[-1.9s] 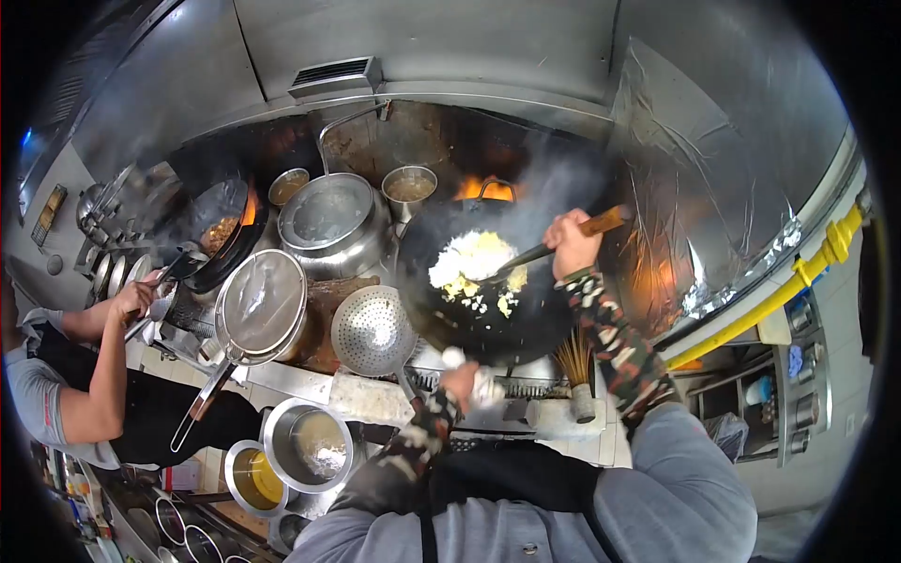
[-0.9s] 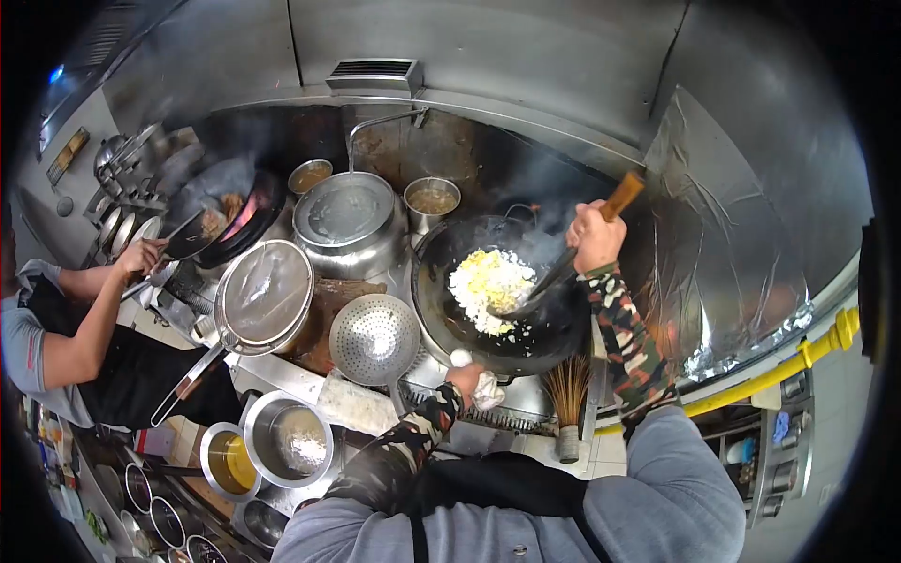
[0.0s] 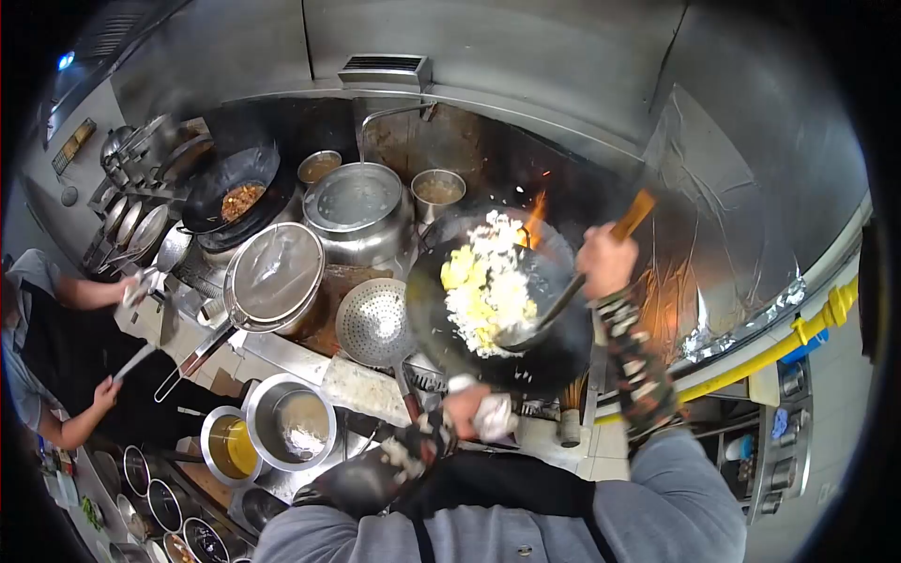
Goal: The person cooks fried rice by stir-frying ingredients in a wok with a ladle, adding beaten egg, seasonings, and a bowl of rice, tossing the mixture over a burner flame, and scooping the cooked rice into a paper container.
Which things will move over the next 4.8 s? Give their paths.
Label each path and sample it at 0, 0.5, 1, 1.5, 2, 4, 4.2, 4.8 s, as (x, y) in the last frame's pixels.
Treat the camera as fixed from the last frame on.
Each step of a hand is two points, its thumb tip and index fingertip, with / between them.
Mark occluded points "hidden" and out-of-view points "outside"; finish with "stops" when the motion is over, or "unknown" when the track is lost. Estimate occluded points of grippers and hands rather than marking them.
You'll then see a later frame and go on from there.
steel ladle with wooden handle: (574, 287) (570, 270) (548, 284) (579, 275) (552, 271) (550, 295) (565, 274) (566, 280)
white cloth: (490, 412) (476, 426) (487, 384) (465, 424) (478, 384) (481, 393) (467, 424) (465, 420)
left hand: (498, 390)/(511, 398) (486, 405)/(494, 396) (486, 378)/(494, 376) (476, 418)/(484, 394) (479, 383)/(482, 376) (488, 401)/(491, 386) (473, 390)/(478, 391) (462, 397)/(467, 389)
right hand: (594, 226)/(600, 235) (591, 224)/(598, 234) (577, 241)/(580, 252) (603, 241)/(606, 252) (581, 245)/(583, 254) (571, 267)/(577, 275) (590, 250)/(594, 261) (597, 248)/(602, 257)

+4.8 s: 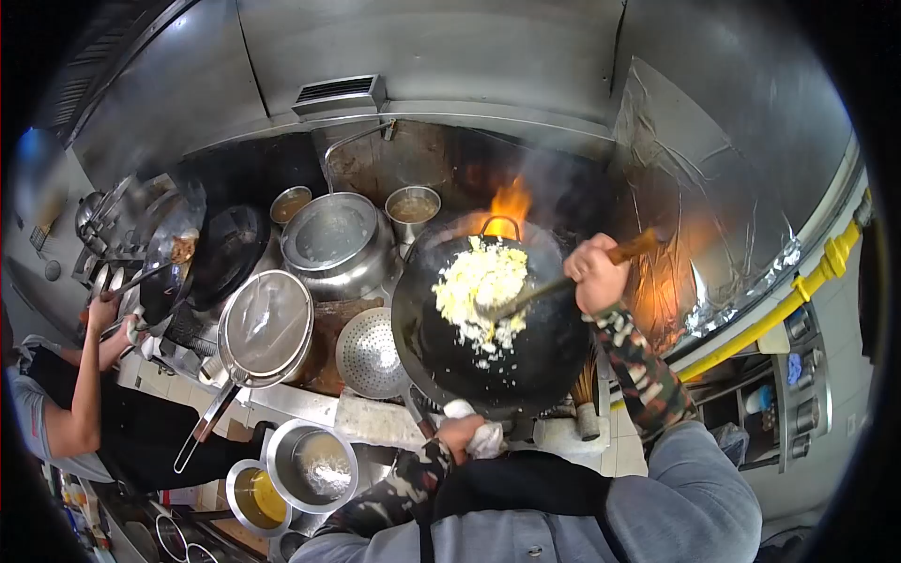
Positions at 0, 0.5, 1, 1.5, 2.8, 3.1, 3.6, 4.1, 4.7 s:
black wok: (491, 322) (493, 289) (491, 291) (491, 291) (491, 291) (494, 290) (497, 311) (492, 305) (483, 293)
steel ladle with wooden handle: (558, 286) (554, 236) (526, 264) (514, 247) (545, 248) (553, 270) (566, 304) (550, 269) (541, 282)
white cloth: (481, 435) (484, 373) (454, 417) (408, 492) (443, 425) (509, 385) (512, 408) (497, 411) (483, 380)
left hand: (474, 412)/(477, 404) (482, 357)/(486, 356) (461, 389)/(462, 411) (409, 476)/(414, 479) (430, 404)/(443, 407) (501, 364)/(511, 370) (510, 406)/(506, 398) (497, 400)/(496, 402) (489, 391)/(492, 389)
right hand: (584, 248)/(591, 256) (587, 191)/(592, 202) (535, 216)/(543, 225) (512, 201)/(516, 210) (530, 201)/(536, 207) (560, 211)/(565, 220) (611, 234)/(617, 247) (594, 225)/(598, 237) (577, 244)/(582, 256)

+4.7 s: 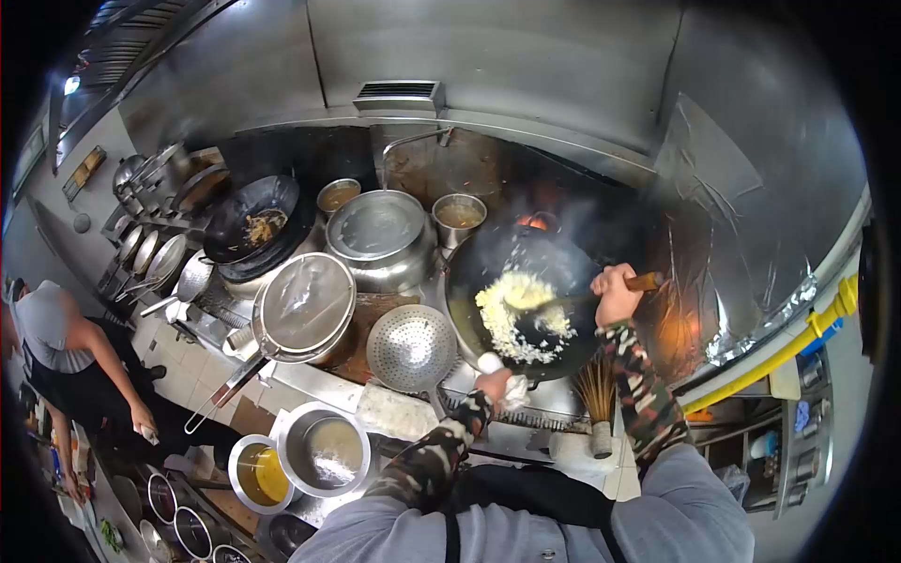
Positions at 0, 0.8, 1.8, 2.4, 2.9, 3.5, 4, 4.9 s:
black wok: (522, 301) (523, 325) (530, 320) (535, 320) (526, 308) (534, 311) (532, 301) (527, 300)
steel ladle with wooden handle: (580, 296) (590, 294) (586, 273) (585, 282) (585, 315) (612, 266) (577, 275) (569, 271)
white cloth: (510, 386) (501, 440) (521, 421) (519, 420) (519, 403) (517, 402) (512, 385) (411, 402)
left hand: (515, 397)/(517, 395) (511, 418)/(510, 413) (517, 394)/(519, 399) (513, 406)/(515, 407) (523, 392)/(529, 395) (520, 382)/(527, 385) (518, 360)/(520, 372) (409, 371)/(430, 393)
right hand: (616, 264)/(620, 275) (635, 257)/(638, 270) (626, 233)/(631, 244) (621, 244)/(626, 252) (622, 265)/(628, 274) (647, 210)/(651, 226) (589, 219)/(595, 229) (579, 221)/(582, 230)

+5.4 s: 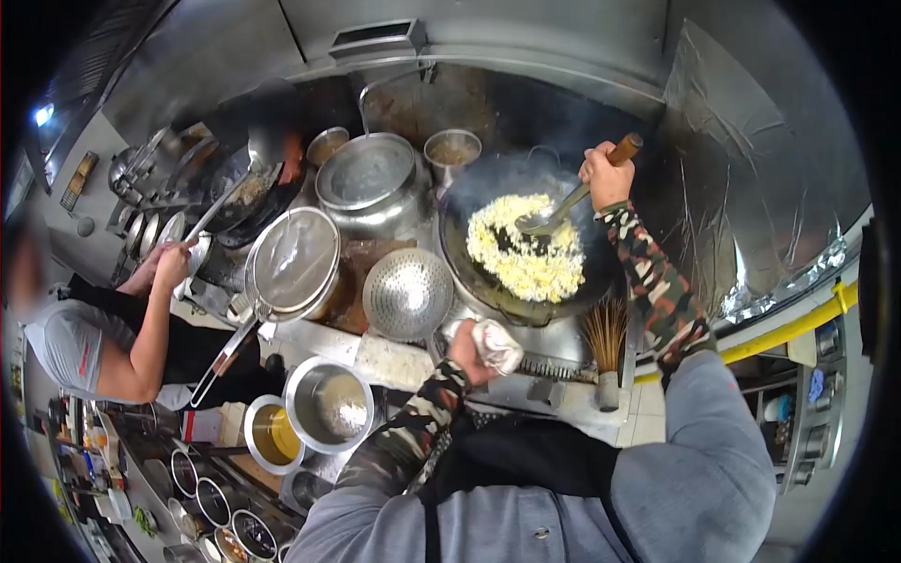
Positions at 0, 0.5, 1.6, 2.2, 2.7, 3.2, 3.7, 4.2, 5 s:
black wok: (527, 236) (531, 250) (528, 264) (527, 246) (527, 255) (528, 275) (528, 245) (528, 238) (525, 233)
steel ladle with wooden handle: (574, 197) (580, 238) (595, 229) (573, 229) (583, 238) (599, 231) (606, 194) (573, 196) (556, 206)
white cloth: (496, 346) (531, 343) (508, 385) (522, 344) (515, 349) (504, 391) (519, 342) (512, 329) (524, 326)
left hand: (477, 312)/(505, 318) (534, 332)/(545, 334) (508, 353)/(517, 352) (524, 331)/(532, 332) (521, 334)/(531, 339) (513, 385)/(519, 360) (519, 326)/(524, 326) (509, 307)/(523, 314) (526, 306)/(535, 311)
right hand: (585, 155)/(591, 167) (613, 180)/(622, 196) (625, 188)/(633, 203) (599, 192)/(604, 200) (616, 176)/(622, 184) (632, 189)/(639, 201) (644, 140)/(648, 154) (579, 136)/(587, 146) (584, 153)/(590, 163)

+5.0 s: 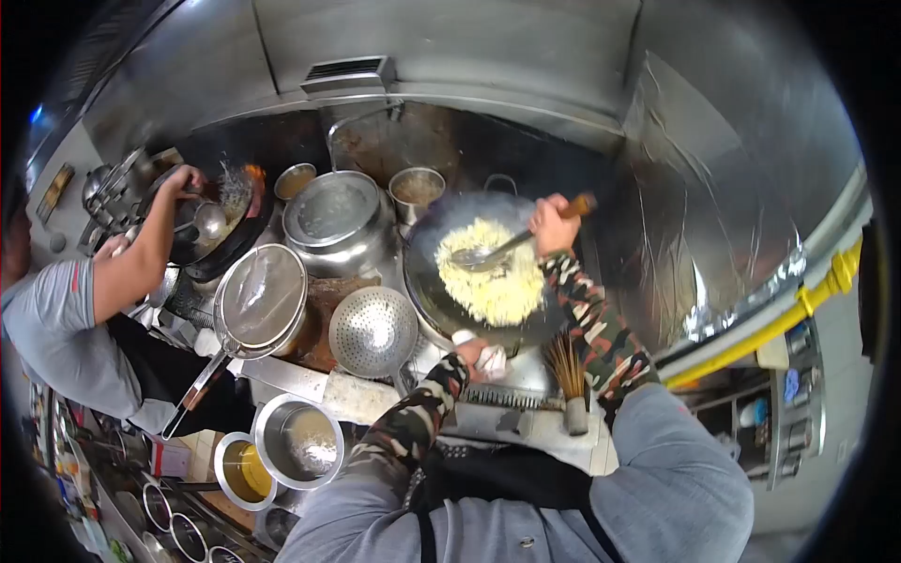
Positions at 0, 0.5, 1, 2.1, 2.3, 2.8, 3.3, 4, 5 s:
black wok: (487, 269) (487, 309) (493, 287) (499, 292) (500, 290) (498, 292) (495, 300) (498, 333) (540, 451)
steel ladle with wooden handle: (517, 242) (576, 280) (563, 358) (571, 361) (552, 339) (554, 356) (596, 337) (573, 400) outside
white cloth: (489, 359) (478, 430) (473, 376) (482, 376) (483, 375) (481, 371) (471, 407) (484, 403) (391, 515)
left hand: (490, 340)/(498, 343) (481, 416)/(483, 413) (476, 361)/(486, 362) (491, 387)/(490, 372) (491, 379)/(495, 380) (481, 362)/(487, 367) (469, 382)/(468, 381) (504, 400)/(508, 398) (408, 502)/(417, 504)
right hand: (544, 190)/(549, 199) (632, 294)/(599, 270) (589, 395)/(586, 389) (598, 396)/(592, 358) (577, 371)/(572, 341) (573, 386)/(570, 362) (596, 351)/(594, 358) (580, 395)/(585, 411) outside

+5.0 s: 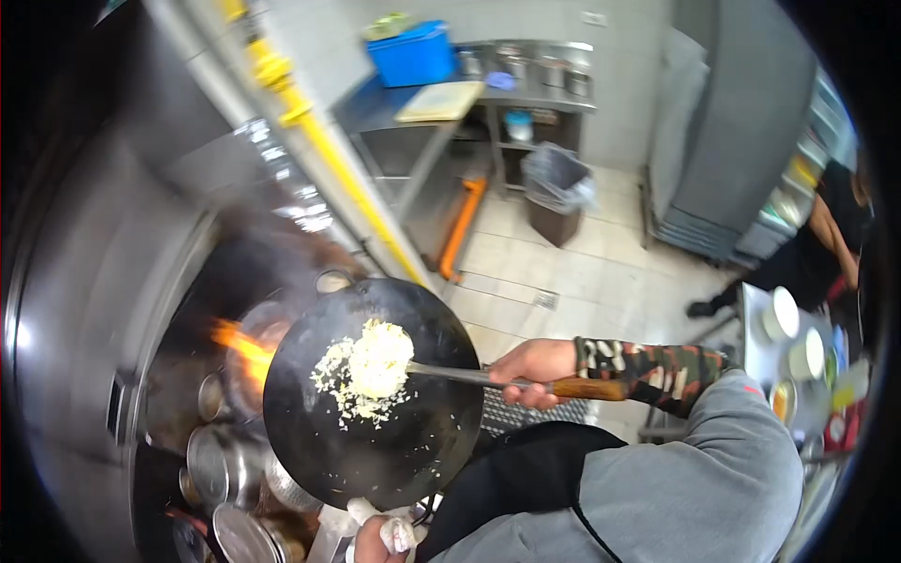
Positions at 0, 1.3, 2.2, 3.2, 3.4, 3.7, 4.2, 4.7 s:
black wok: (373, 394) (638, 253) (633, 323) (286, 413) (237, 398) (230, 388) (250, 391) (250, 391)
steel ladle with wooden handle: (472, 377) (779, 332) (764, 338) (553, 341) (335, 317) (225, 371) outside outside
white cloth: (394, 533) (561, 310) (579, 357) (375, 485) (326, 426) (307, 370) (441, 501) (670, 492)
left hand: (382, 516)/(393, 509) (580, 293)/(588, 299) (588, 350)/(585, 354) (355, 472)/(365, 471) (307, 418)/(311, 413) (290, 371)/(294, 362) (434, 496)/(430, 491) (671, 501)/(647, 506)
right hand: (492, 378)/(487, 383) (756, 360)/(774, 349) (765, 372)/(762, 360) (610, 368)/(596, 338) (430, 368)/(404, 329) (296, 388)/(282, 376) (362, 557)/(364, 554) outside

